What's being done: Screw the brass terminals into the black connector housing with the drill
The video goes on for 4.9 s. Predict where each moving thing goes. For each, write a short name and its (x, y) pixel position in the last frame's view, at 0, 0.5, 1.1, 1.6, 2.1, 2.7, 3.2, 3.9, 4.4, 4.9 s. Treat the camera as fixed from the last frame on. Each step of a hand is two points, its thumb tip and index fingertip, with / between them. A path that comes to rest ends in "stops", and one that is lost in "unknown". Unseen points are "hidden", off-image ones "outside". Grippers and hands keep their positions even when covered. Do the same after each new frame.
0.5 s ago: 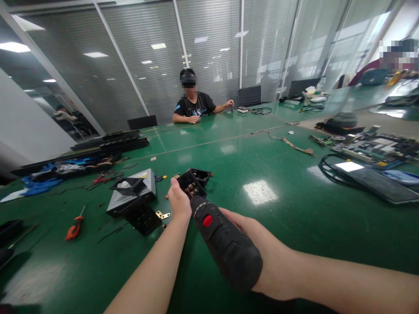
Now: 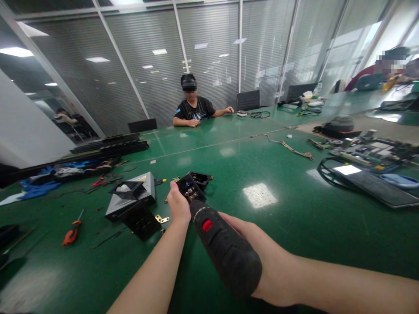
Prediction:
right hand: (207, 269)/(203, 234) (210, 232)/(205, 233) (214, 222)/(207, 233) (211, 230)/(206, 232) (211, 217)/(213, 240) (208, 257)/(203, 226) (218, 285)/(206, 220) (222, 285)/(207, 219) (216, 270)/(211, 219) (216, 281)/(204, 223)

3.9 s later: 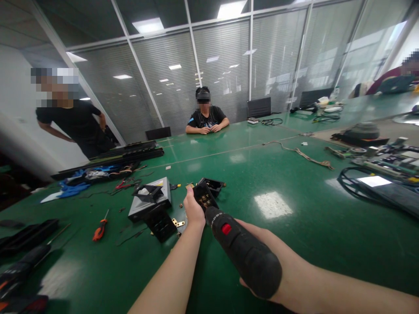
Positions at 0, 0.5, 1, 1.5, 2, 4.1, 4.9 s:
right hand: (241, 290)/(223, 224) (234, 275)/(226, 225) (234, 286)/(221, 228) (233, 286)/(224, 232) (242, 286)/(221, 228) (242, 293)/(237, 278) (239, 297)/(237, 273)

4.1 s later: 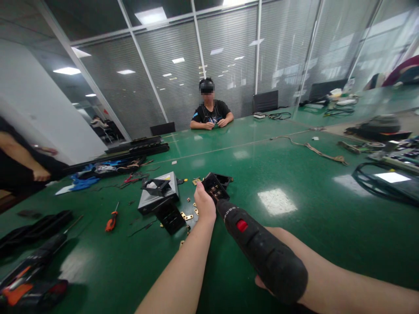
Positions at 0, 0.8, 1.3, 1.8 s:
right hand: (257, 285)/(251, 270) (255, 288)/(251, 265) (259, 289)/(254, 269) (261, 301)/(251, 271)

